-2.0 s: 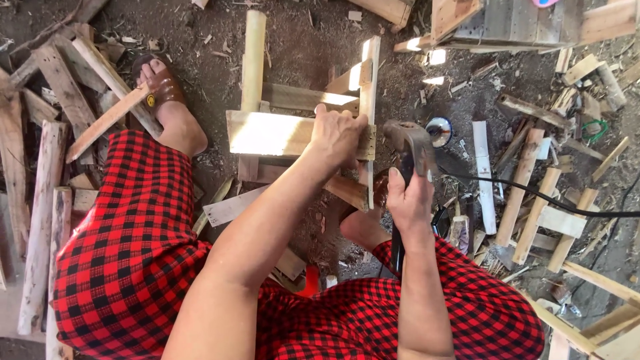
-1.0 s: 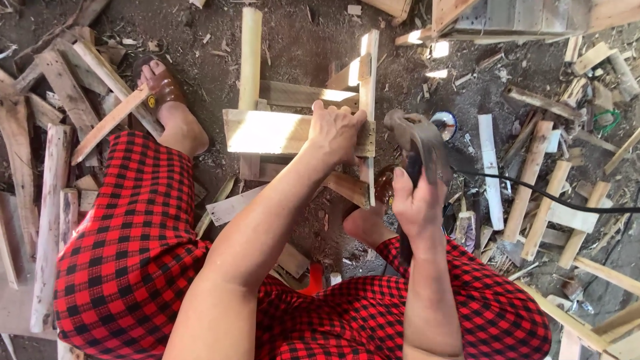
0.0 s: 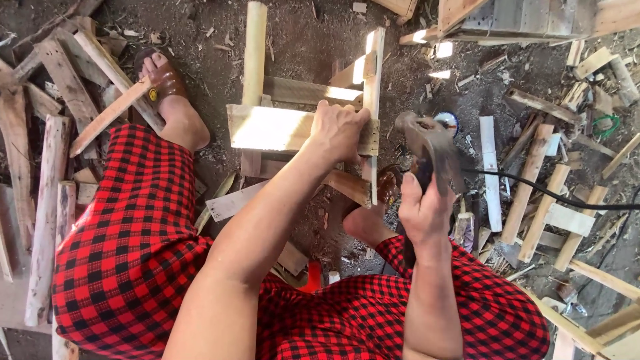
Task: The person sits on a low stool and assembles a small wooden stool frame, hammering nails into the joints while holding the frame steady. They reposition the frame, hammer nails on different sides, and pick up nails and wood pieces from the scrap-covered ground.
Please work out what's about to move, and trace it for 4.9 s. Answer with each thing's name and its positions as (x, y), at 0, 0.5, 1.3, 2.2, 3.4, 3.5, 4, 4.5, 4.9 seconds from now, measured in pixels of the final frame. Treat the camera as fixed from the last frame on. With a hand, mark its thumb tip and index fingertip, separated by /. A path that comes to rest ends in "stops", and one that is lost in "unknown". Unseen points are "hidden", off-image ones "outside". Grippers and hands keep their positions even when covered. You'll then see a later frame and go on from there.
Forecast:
small wooden stool frame: (307, 120) (307, 120) (307, 123) (321, 161) (316, 144) (320, 142) (307, 128) (327, 197) (340, 156)
black-handled claw hammer: (422, 182) (428, 183) (423, 195) (405, 245) (412, 211) (398, 206) (358, 182) stops
left hand: (352, 156)/(358, 122) (350, 155)/(359, 121) (351, 159)/(356, 124) (249, 143)/(249, 119) (276, 165)/(240, 110) (277, 163)/(239, 111) (268, 150)/(240, 114) (279, 144)/(267, 127) (242, 151)/(226, 126)
right hand: (409, 174)/(421, 150) (403, 171)/(417, 152) (412, 174)/(437, 146) (404, 228)/(412, 208) (417, 181)/(436, 171) (410, 175)/(427, 170) (360, 185)/(361, 165) (403, 198)/(396, 177) (430, 192)/(422, 170)

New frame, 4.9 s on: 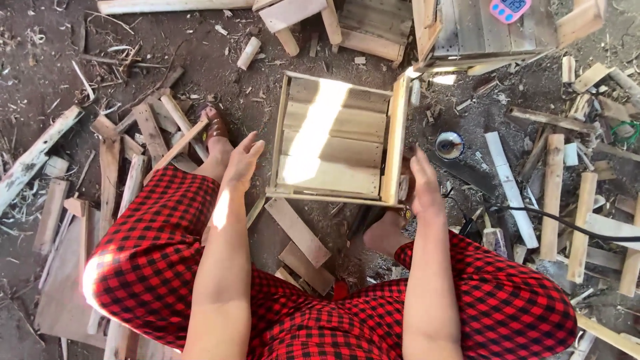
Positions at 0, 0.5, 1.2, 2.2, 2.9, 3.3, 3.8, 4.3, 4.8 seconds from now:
small wooden stool frame: (335, 140) (332, 150) (320, 140) (324, 157) (346, 144) (346, 144) (345, 140) (336, 118) (330, 112)
black-handled claw hammer: (363, 217) (363, 217) (363, 217) (363, 217) (363, 217) (363, 217) (363, 217) (373, 185) (379, 198)
left hand: (262, 141)/(254, 130) (253, 280)/(284, 242) (182, 166)/(182, 129) (283, 146)/(274, 139) (357, 156)/(349, 124) (293, 135)/(267, 115) (277, 137)/(266, 128) (314, 149)/(295, 124) (314, 142)/(299, 111)
right hand: (414, 159)/(408, 145) (382, 173)/(388, 156) (348, 178)/(371, 165) (379, 165)/(378, 162) (402, 167)/(408, 159) (377, 173)/(375, 164) (370, 182)/(367, 174) (370, 185)/(375, 175) (381, 183)/(387, 181)

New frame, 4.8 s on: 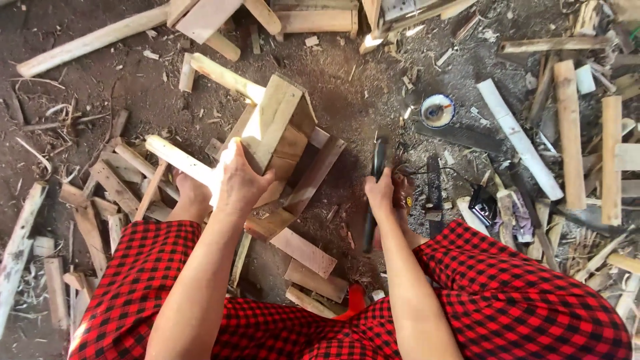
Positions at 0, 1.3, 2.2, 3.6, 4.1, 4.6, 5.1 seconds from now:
small wooden stool frame: (268, 150) (256, 138) (253, 143) (296, 170) (289, 173) (293, 184) (283, 173)
black-handled claw hammer: (375, 190) (362, 167) (375, 197) (364, 231) stops
left hand: (273, 172)/(243, 144) (276, 164)/(238, 137) (273, 161)/(233, 122) (198, 180)/(200, 168) (222, 225)/(218, 216) (278, 248)/(275, 248) (302, 240)/(265, 231)
right hand: (372, 175)/(378, 169) (357, 160)/(373, 146) (372, 187)/(385, 172) (398, 164)/(372, 143) (369, 187)/(369, 157) (363, 188)/(365, 161) (344, 181)/(354, 149)

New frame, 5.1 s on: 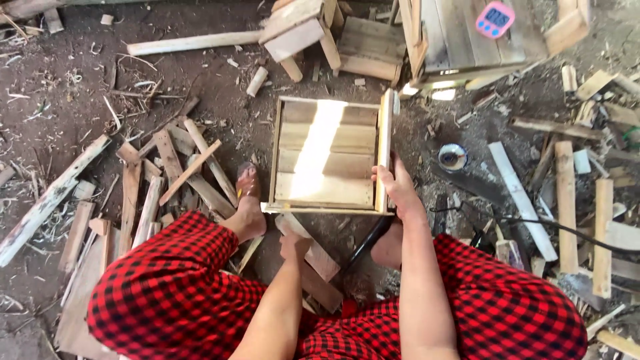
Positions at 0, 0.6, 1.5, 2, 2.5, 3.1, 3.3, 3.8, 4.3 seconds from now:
small wooden stool frame: (330, 153) (334, 174) (340, 146) (341, 142) (347, 140) (313, 117) (313, 114) (312, 116) (327, 112)
short flat pale plank: (308, 247) (306, 233) (222, 101) (180, 119) (232, 173) stops
left hand: (313, 238)/(283, 222) (292, 231)/(268, 233) (213, 117)/(229, 96) (182, 111)/(193, 92) (277, 139)/(252, 130) (258, 96)/(251, 64) (261, 104)/(262, 71) (322, 198)/(341, 177) (356, 179)/(363, 166)
right hand: (378, 166)/(390, 151) (376, 190)/(383, 184) (372, 190)/(369, 187) (382, 187)/(366, 184) (448, 164)/(436, 152) (375, 194)/(381, 172) (376, 193)/(380, 180) (343, 194)/(346, 176) (374, 185)/(376, 166)

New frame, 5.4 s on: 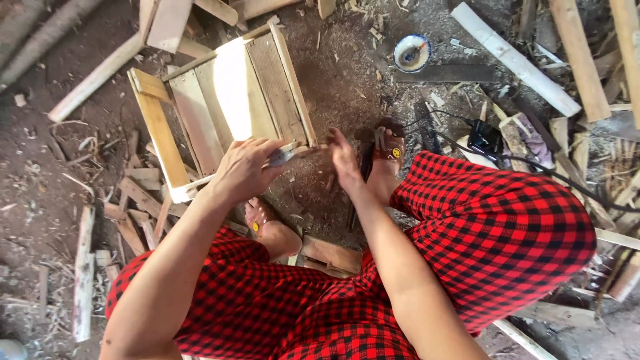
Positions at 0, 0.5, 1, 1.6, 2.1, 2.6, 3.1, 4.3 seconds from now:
small wooden stool frame: (228, 108) (233, 104) (241, 100) (259, 88) (276, 63) stops
left hand: (283, 171)/(285, 145) (265, 189)/(271, 164) (232, 189)/(225, 167) (270, 181)/(264, 148) (283, 137)/(285, 128) (288, 131)/(286, 122) (290, 132)/(287, 123) (293, 139)/(292, 126)
right hand: (327, 146)/(329, 128) (305, 119)/(291, 120) (266, 102)/(272, 109) (353, 73)/(347, 61) (445, 75)/(438, 69) (411, 100)/(407, 93) (409, 102)/(408, 100) (412, 107)/(409, 107)

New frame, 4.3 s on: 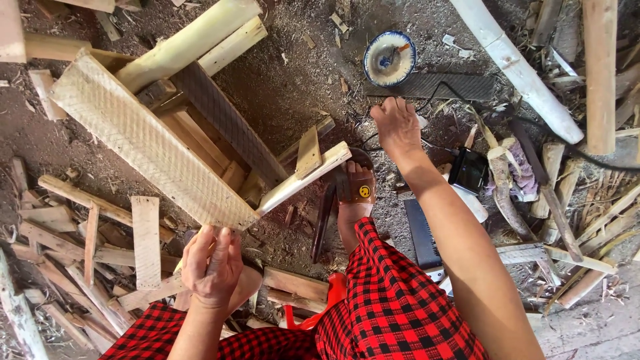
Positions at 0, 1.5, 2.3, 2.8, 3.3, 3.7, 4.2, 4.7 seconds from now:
small wooden stool frame: (185, 130) (86, 322) (196, 166) (187, 171) (183, 157) (185, 160) (180, 162) (178, 162)
black-handled claw hammer: (325, 213) (325, 213) (349, 182) (331, 316) (331, 335) (296, 317) (298, 281) (298, 280)
left hand: (233, 231)/(228, 227) (152, 357)/(157, 345) (246, 211)/(243, 212) (246, 209)/(240, 210) (248, 203)/(245, 206) (247, 206)/(246, 212) stops
right hand: (386, 118)/(382, 117) (247, 273)/(241, 266) (335, 178)/(361, 161) (303, 324)/(293, 297) (294, 318)/(287, 291) (235, 325)/(250, 281) (250, 281)/(257, 242) (248, 273)/(253, 244)

